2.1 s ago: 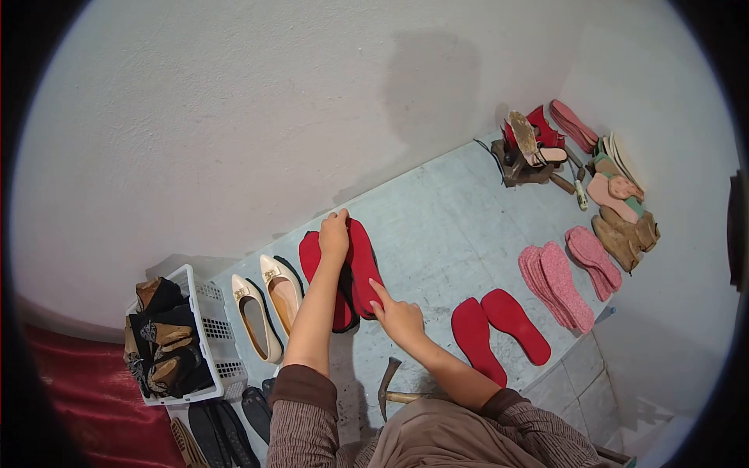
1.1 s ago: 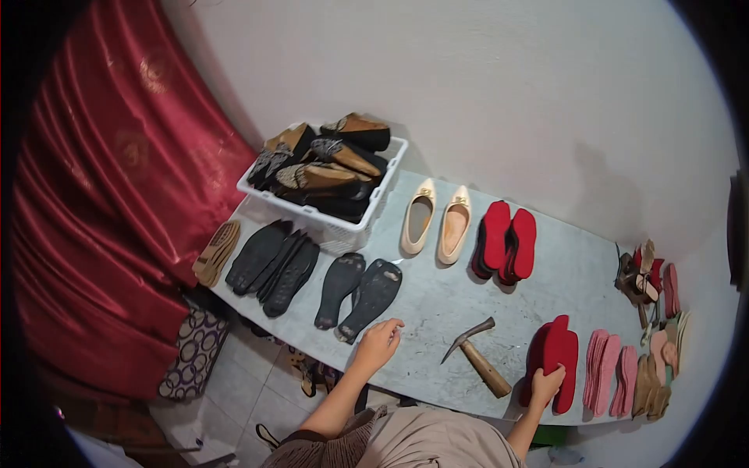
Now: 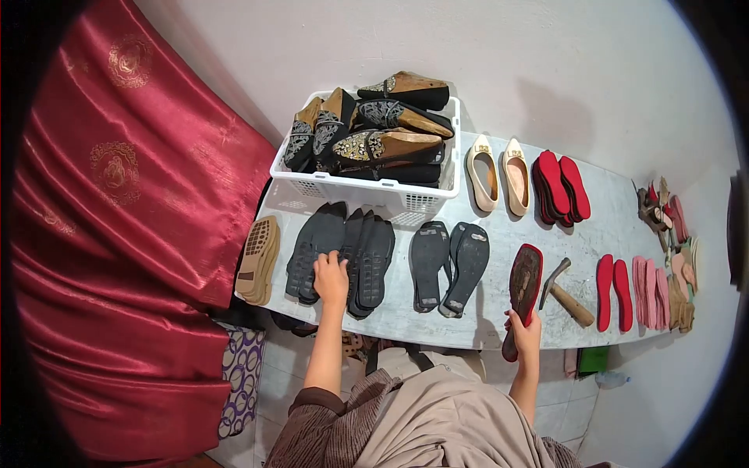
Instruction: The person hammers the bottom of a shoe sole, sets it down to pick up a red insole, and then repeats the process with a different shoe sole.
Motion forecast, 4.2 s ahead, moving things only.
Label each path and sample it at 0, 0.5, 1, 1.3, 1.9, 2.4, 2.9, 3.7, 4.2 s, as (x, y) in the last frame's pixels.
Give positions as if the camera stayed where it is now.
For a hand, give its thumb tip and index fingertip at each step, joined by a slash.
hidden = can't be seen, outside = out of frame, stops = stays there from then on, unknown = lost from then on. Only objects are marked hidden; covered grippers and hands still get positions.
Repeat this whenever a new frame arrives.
red insole with gray-brown underside: (522, 298) (516, 280) (481, 258) (480, 247) (534, 285) (513, 295) (501, 280) (484, 271) (520, 270)
black pointed rubber sole: (318, 250) (323, 242) (437, 246) (484, 268) (318, 243) stops
black ribbed sole with red logo: hidden hidden hidden hidden hidden (376, 263) (370, 257) (472, 259) (505, 268)
left hand: (350, 265)/(339, 254) (322, 252)/(317, 236) (426, 258)/(425, 238) (481, 272)/(483, 260) (326, 250)/(325, 240) (372, 270)/(364, 270) (353, 274)/(355, 259) (464, 310)/(449, 257) (490, 325)/(483, 268)
right hand: (511, 312)/(512, 309) (517, 288)/(507, 286) (506, 261)/(461, 259) (515, 271)/(484, 264) (556, 285)/(525, 281) (536, 298)/(507, 292) (525, 284)/(490, 281) (500, 271)/(469, 260) (527, 278)/(496, 267)

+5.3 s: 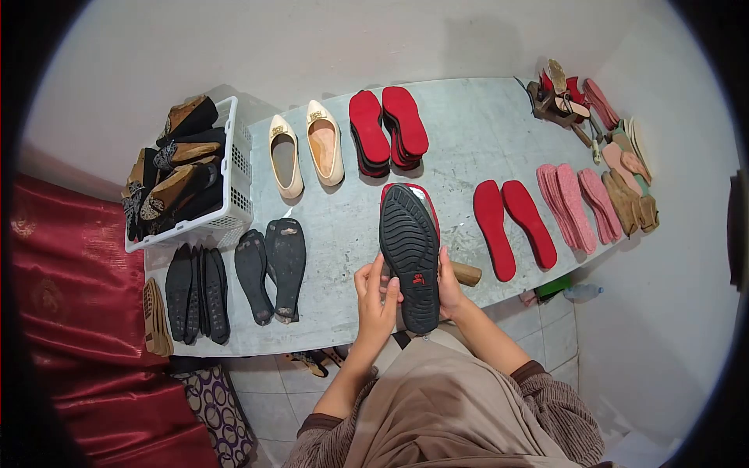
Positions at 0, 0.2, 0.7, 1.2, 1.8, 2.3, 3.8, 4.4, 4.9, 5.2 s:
red insole with gray-brown underside: (418, 252) (418, 246) (395, 246) (402, 247) (394, 251) (367, 254) (334, 264) (319, 264) (327, 263) (346, 263)
black ribbed sole with red logo: (412, 257) (412, 251) (393, 251) (400, 251) (393, 256) (367, 261) (340, 264) (318, 267) (328, 268) (347, 267)
hammer with wooden handle: (458, 271) (458, 271) (458, 271) (458, 271) (458, 271) (458, 271) (458, 271) (423, 259) (429, 231) (426, 257)
left hand: (393, 280)/(381, 255) (396, 272)/(382, 244) (381, 271)/(360, 245) (388, 269)/(366, 243) (378, 263)/(357, 237) (338, 244)/(355, 237) (320, 256)/(343, 244) (305, 263)/(322, 264) (319, 263)/(325, 268) (343, 262)/(340, 272)
right hand: (446, 244)/(398, 260) (449, 236)/(401, 254) (430, 230)/(382, 256) (438, 232)/(390, 254) (417, 241)/(387, 275) (394, 275)/(376, 275) (370, 285)/(382, 281) (420, 258)/(432, 244) (418, 248)/(427, 246) (399, 272)/(407, 260)

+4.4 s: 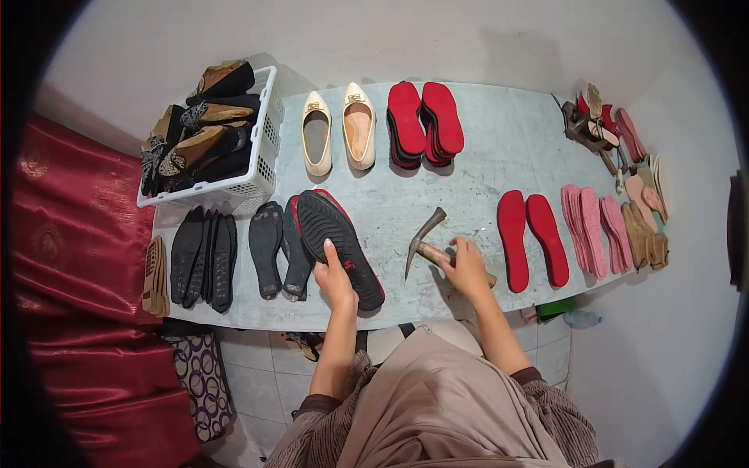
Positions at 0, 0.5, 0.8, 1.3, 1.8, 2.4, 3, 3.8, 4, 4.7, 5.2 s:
red insole with gray-brown underside: (339, 246) (348, 246) (369, 249) (369, 252) stops
black ribbed sole with red logo: (338, 248) (349, 251) (369, 252) (371, 256) stops
hammer with wooden handle: (440, 257) (447, 232) (440, 263) (424, 260) (420, 251) (416, 262) (423, 258) (406, 279) (401, 271) (430, 280) (425, 281)
left hand: (326, 242)/(342, 246) (341, 244)/(345, 251) (367, 247)/(361, 257) (370, 247)/(362, 258) (374, 251)/(366, 264) (370, 253)/(363, 267) (367, 254)/(359, 267) (364, 253)/(356, 268) (368, 256)/(360, 271) stops
right hand: (440, 255)/(454, 244) (441, 245)/(449, 244) (424, 265)/(434, 254) (414, 259)/(423, 258) (411, 262)/(415, 256) (410, 270)/(410, 264) (410, 264)/(412, 256) (408, 278)/(412, 273) (401, 277)/(406, 273) (411, 265)/(420, 272) (410, 269)/(418, 269)

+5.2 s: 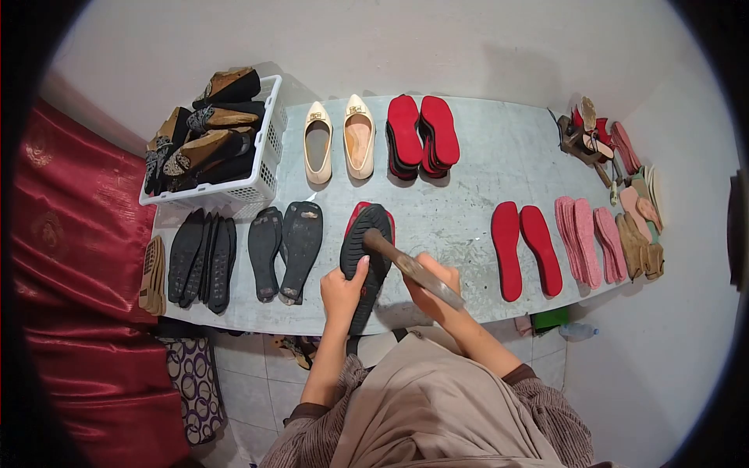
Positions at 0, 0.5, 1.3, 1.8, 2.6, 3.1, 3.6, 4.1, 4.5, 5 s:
red insole with gray-brown underside: (367, 262) (361, 261) (352, 260) (354, 260) (346, 259) (341, 256) (342, 259) (337, 251) (327, 249) (322, 249)
black ribbed sole with red logo: (366, 266) (361, 265) (352, 264) (354, 263) (348, 263) (343, 258) (343, 262) (340, 254) (329, 251) (325, 251)
hammer with wooden handle: (417, 273) (410, 272) (412, 284) (423, 280) (400, 283) (391, 292) (390, 290) (421, 279) (403, 293) (390, 302)
left hand: (367, 259)/(357, 272) (360, 257)/(350, 273) (348, 259)/(347, 277) (352, 251)/(351, 265) (341, 252)/(346, 271) (334, 249)/(343, 271) (336, 253)/(347, 260) (329, 246)/(340, 241) (321, 246)/(329, 243) (317, 246)/(326, 243)
right hand: (404, 272)/(412, 272) (399, 271)/(409, 273) (394, 281)/(404, 281) (402, 277)/(414, 281) (386, 281)/(399, 285) (384, 295)/(386, 290) (382, 296)/(385, 289) (402, 285)/(407, 271) (383, 298)/(392, 285) (374, 311)/(380, 294)

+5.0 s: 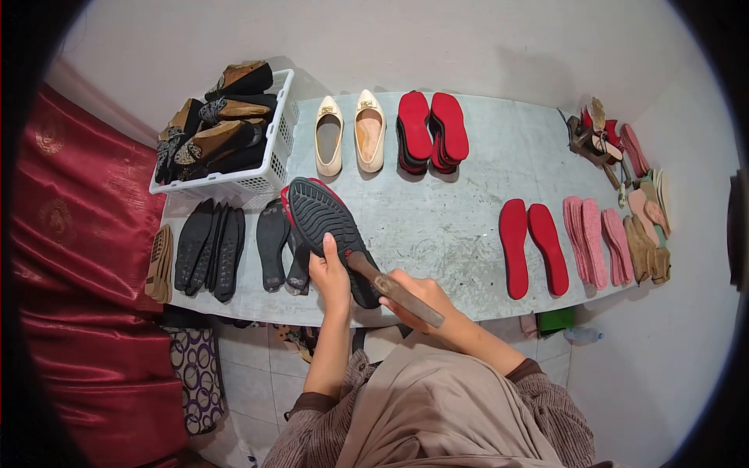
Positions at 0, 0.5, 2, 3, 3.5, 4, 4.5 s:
red insole with gray-brown underside: (330, 238) (331, 240) (318, 234) (294, 229) (329, 233) (373, 241) (375, 241)
black ribbed sole with red logo: (332, 240) (333, 244) (320, 239) (297, 232) (331, 238) (375, 246) (375, 246)
hammer with wooden handle: (396, 291) (390, 292) (402, 296) (395, 299) (413, 290) (415, 267) (427, 252)
left hand: (325, 234)/(334, 232) (324, 238)/(334, 234) (306, 231)/(317, 223) (281, 229)/(292, 219) (315, 235)/(326, 226) (374, 249)/(367, 248) (375, 250)/(370, 244)
right hand: (379, 299)/(385, 282) (377, 299)/(383, 287) (379, 306)/(390, 289) (381, 313)/(392, 299) (391, 305)/(401, 284) (393, 283)/(404, 261) (401, 263)/(408, 245)

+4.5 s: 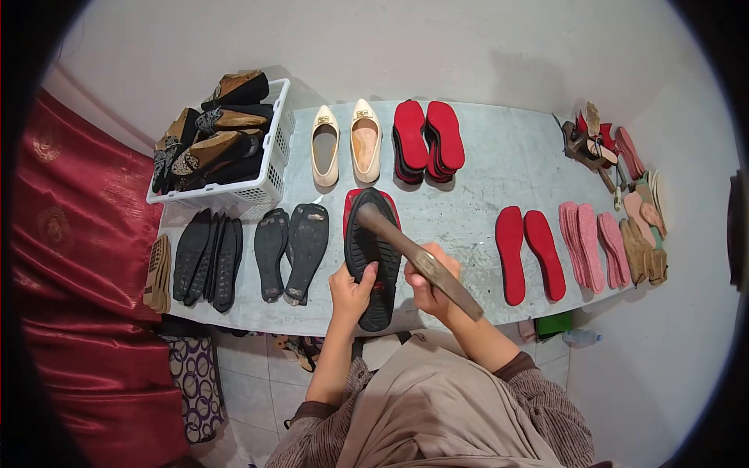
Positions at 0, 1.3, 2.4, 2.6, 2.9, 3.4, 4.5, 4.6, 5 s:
red insole with gray-brown underside: (373, 253) (341, 243) (300, 238) (296, 242) (304, 245) (327, 247) (349, 248) (348, 248) (355, 250)
black ribbed sole with red logo: (373, 257) (343, 248) (302, 243) (298, 246) (306, 249) (329, 251) (350, 253) (349, 252) (356, 254)
hammer with wooden handle: (425, 264) (415, 263) (384, 315) (389, 316) (392, 312) (402, 288) (390, 261) (382, 270) (399, 254)
left hand: (374, 262)/(368, 255) (341, 250)/(341, 244) (294, 244)/(301, 235) (291, 246)/(298, 236) (294, 246)/(304, 238) (320, 251)/(326, 243) (348, 253)/(348, 253) (347, 251)/(346, 252) (356, 258)/(353, 255)
right hand: (400, 276)/(406, 257) (392, 268)/(402, 258) (368, 331)/(382, 312) (375, 334)/(384, 316) (377, 329)/(386, 313) (377, 303)/(388, 283) (365, 277)/(374, 263) (362, 282)/(371, 266) (377, 264)/(385, 252)

